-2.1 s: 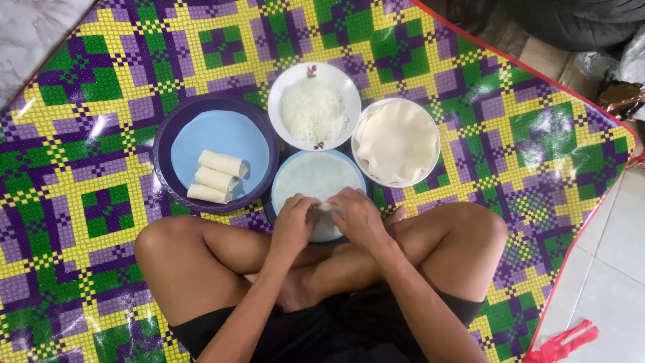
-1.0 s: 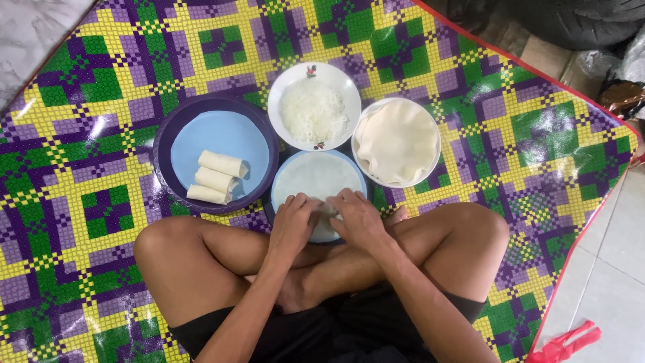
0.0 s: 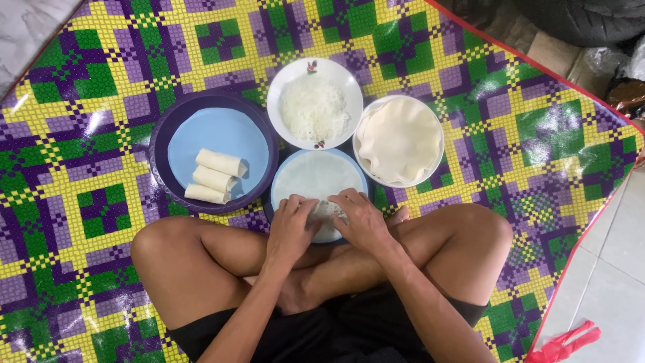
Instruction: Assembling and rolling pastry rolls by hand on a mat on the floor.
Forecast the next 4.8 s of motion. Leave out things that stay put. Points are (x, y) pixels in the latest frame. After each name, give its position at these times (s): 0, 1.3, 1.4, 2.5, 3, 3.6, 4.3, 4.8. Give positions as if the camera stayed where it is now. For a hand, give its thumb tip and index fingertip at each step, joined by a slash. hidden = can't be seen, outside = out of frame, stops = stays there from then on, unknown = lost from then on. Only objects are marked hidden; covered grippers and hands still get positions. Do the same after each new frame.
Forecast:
pinch of white noodle strands: hidden hidden hidden hidden hidden (329, 122) (320, 112) (328, 122)
left hand: (323, 219)/(318, 207) (321, 213)/(319, 211) (320, 213)/(318, 211) (319, 217)/(317, 206) (316, 149)/(322, 142) (313, 138)/(316, 132) (330, 123)/(317, 95) (333, 130)/(332, 116)
right hand: (335, 219)/(329, 200) (338, 217)/(336, 213) (339, 213)/(339, 212) (342, 208)/(336, 198) (354, 130)/(348, 121) (345, 126)/(340, 125) (332, 101)/(326, 100) (348, 103)/(341, 100)

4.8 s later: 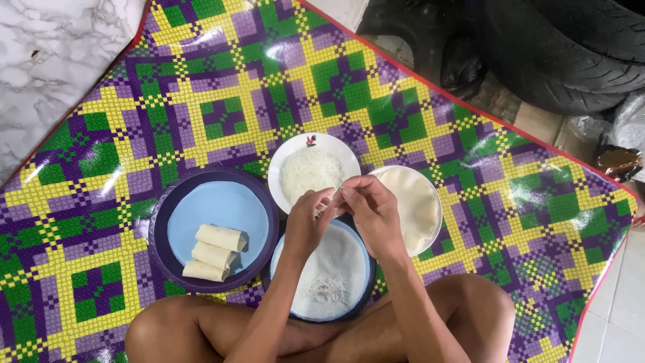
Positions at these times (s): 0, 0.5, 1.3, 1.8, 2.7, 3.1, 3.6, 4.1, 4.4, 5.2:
clump of white noodles: (326, 290) (326, 290) (326, 290) (326, 290) (329, 282) (333, 280) (334, 281) (327, 277) (333, 280) (331, 283)
pinch of white noodle strands: (329, 202) (338, 200) (321, 204) (333, 257) hidden hidden hidden hidden hidden hidden
left hand: (334, 206)/(332, 190) (331, 200)/(335, 198) (323, 202)/(330, 200) (320, 266)/(325, 264) (315, 295)/(313, 273) (328, 290)/(329, 281) (323, 298)/(326, 280) (314, 291)/(314, 272) (321, 290)/(323, 273) (325, 289)/(327, 281)
right hand: (349, 188)/(342, 187) (357, 188)/(353, 188) (332, 195)/(311, 188) (348, 260)/(346, 258) (353, 287)/(343, 274) (346, 288)/(343, 281) (355, 282)/(345, 271) (344, 283)/(338, 261) (351, 275)/(346, 265) (341, 286)/(335, 280)

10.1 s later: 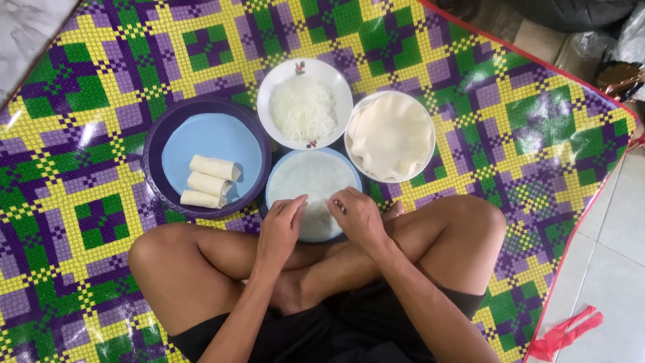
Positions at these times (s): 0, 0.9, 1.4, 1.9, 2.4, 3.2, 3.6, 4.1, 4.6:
pinch of white noodle strands: hidden (309, 128) (314, 125) (323, 157) (336, 193) (322, 194) hidden hidden hidden
left hand: (300, 210)/(307, 197) (299, 134)/(299, 135) (299, 134)/(297, 131) (310, 167)/(321, 147) (330, 193)/(333, 191) (318, 192)/(319, 195) (310, 213)/(307, 205) (319, 215)/(319, 208) (310, 211)/(311, 202)
right hand: (331, 200)/(332, 204) (325, 125)/(322, 127) (333, 107)/(328, 107) (335, 149)/(329, 151) (341, 183)/(338, 186) (333, 196)/(326, 193) (338, 209)/(327, 196) (331, 211)/(325, 208) (330, 211)/(323, 197)

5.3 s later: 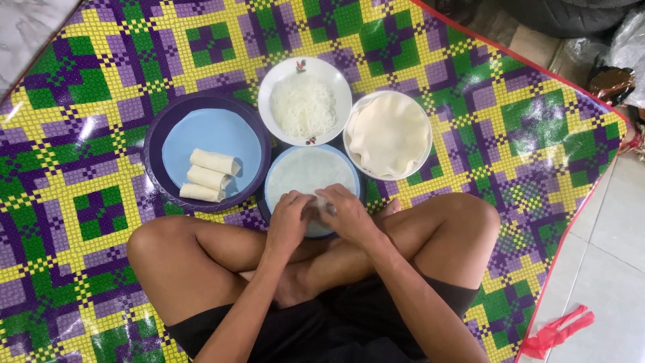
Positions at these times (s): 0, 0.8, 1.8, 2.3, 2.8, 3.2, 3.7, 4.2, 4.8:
left hand: (312, 207)/(316, 200) (308, 206)/(304, 195) (289, 199)/(289, 187) (312, 208)/(305, 183) (312, 201)/(317, 190) (310, 213)/(307, 194) (314, 211)/(308, 205) (307, 203)/(305, 203) (300, 155)/(304, 143)
right hand: (324, 207)/(313, 192) (323, 203)/(317, 199) (327, 199)/(319, 191) (328, 197)/(321, 189) (330, 194)/(323, 188) (336, 199)/(331, 186) (328, 210)/(316, 200) (334, 194)/(326, 189) (328, 143)/(325, 134)

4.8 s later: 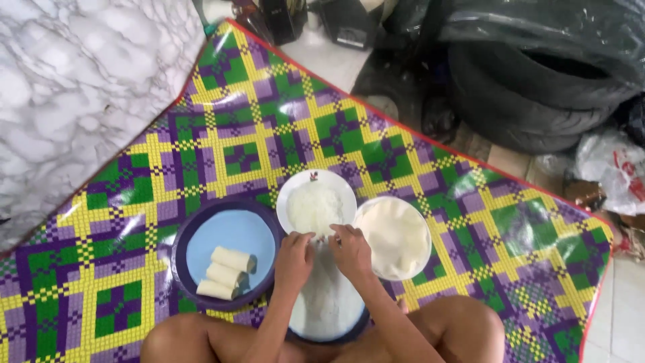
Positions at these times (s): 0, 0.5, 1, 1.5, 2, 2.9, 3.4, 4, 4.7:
pinch of white noodle strands: (322, 229) (317, 222) (319, 229) (326, 226) (345, 212) (322, 230) (319, 242) (318, 253) (312, 280)
left hand: (309, 247)/(313, 236) (307, 232)/(311, 223) (323, 239)/(317, 215) (316, 222)/(318, 220) (295, 213)/(299, 210) (320, 229)/(323, 226) (317, 239)/(318, 241) (313, 258)/(306, 226) (298, 276)/(302, 271)
right hand: (334, 236)/(331, 229) (329, 222)/(325, 220) (331, 221)/(324, 222) (339, 221)/(333, 221) (359, 203)/(352, 202) (331, 227)/(323, 228) (328, 240)/(318, 236) (330, 246)/(322, 242) (326, 278)/(321, 272)

